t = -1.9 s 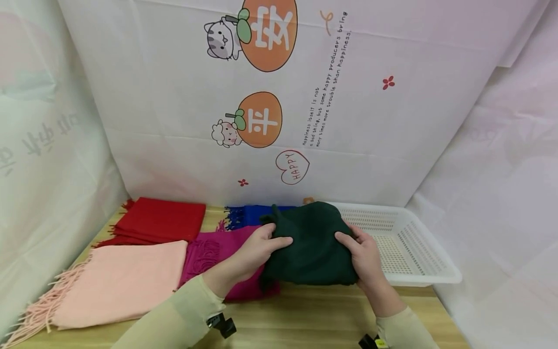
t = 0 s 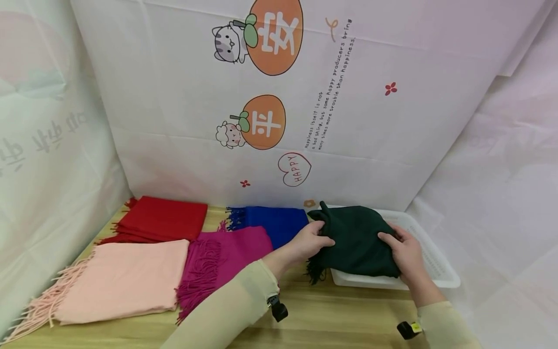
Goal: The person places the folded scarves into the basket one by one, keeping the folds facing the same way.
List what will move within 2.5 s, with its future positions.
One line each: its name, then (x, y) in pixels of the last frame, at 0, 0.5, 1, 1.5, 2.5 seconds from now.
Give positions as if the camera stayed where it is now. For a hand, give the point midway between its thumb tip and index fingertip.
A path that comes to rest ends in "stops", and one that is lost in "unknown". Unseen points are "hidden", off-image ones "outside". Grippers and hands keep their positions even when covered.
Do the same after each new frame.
dark green scarf: (356, 242) (360, 242) (362, 243) (365, 245) (370, 248)
left hand: (338, 231) (343, 231) (343, 229) (348, 229) (357, 240)
right hand: (386, 225) (387, 226) (389, 227) (391, 229) (392, 236)

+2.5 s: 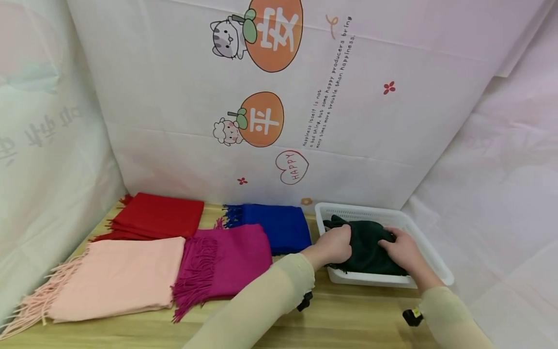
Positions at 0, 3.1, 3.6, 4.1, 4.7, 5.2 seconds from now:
left hand: (354, 238) (368, 271) (364, 271) (362, 266) (357, 259) (353, 244)

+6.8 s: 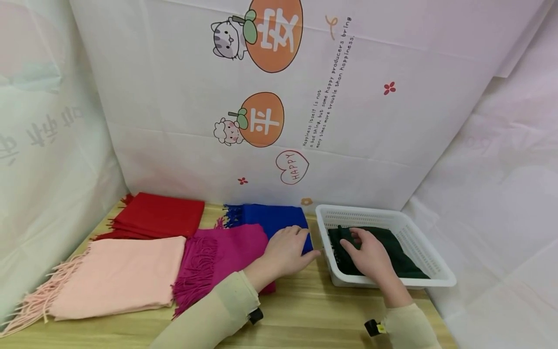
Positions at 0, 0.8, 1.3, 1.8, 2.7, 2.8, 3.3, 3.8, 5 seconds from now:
left hand: (319, 243) (299, 243) unknown
right hand: (351, 235) (334, 237) (323, 238) (311, 239) (289, 247) (288, 248) (281, 252) (277, 256) (270, 258)

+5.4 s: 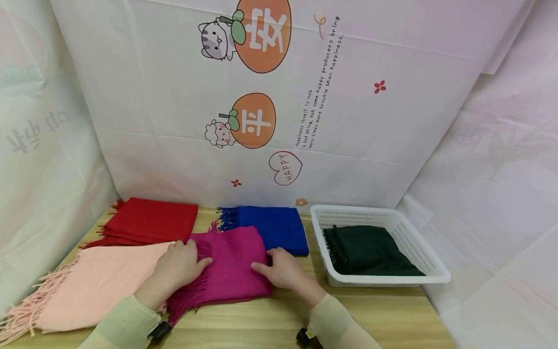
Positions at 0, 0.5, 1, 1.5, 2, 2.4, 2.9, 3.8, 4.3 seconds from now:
left hand: (205, 253) (206, 253) (205, 254) (204, 258) (205, 265) (206, 269) (208, 268) stops

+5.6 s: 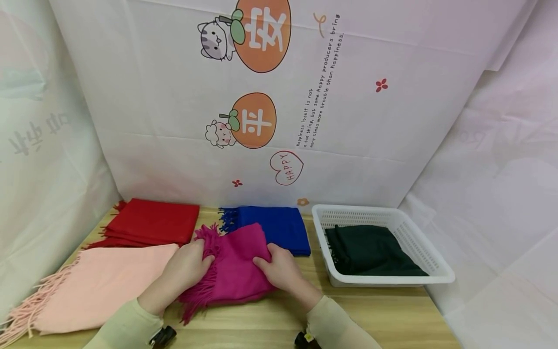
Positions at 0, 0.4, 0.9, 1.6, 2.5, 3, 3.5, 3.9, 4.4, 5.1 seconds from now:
magenta fringed scarf: (231, 266) (233, 265) (235, 262) (243, 256) (257, 249) (268, 247) (279, 246) (290, 244) (301, 244) (314, 245)
left hand: (214, 254) (215, 252) (217, 245) (224, 238) (239, 231) (251, 228) (262, 226) (272, 224) (283, 225) (297, 226)
right hand: (264, 260) (265, 258) (268, 255) (277, 250) (292, 242) (300, 236) (312, 236) (320, 232) (331, 232) (343, 230)

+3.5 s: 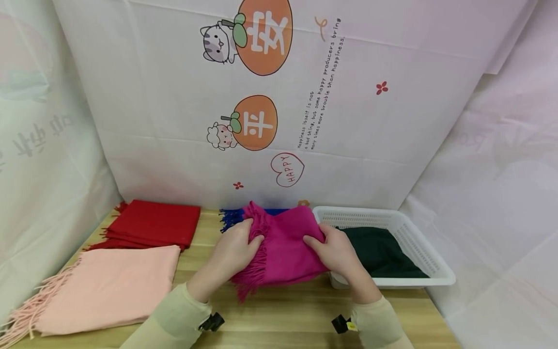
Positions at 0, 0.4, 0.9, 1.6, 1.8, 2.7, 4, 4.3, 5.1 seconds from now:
magenta fringed scarf: (281, 247) (291, 245) (302, 245) (315, 246) (320, 246) (338, 245) (355, 246) (360, 247) (369, 247)
left hand: (264, 227) (273, 226) (284, 227) (298, 227) (302, 227) (321, 230) (336, 231) (340, 231) (350, 236)
right hand: (314, 238) (321, 234) (332, 234) (344, 231) (348, 232) (366, 230) (383, 233) (387, 233) (398, 233)

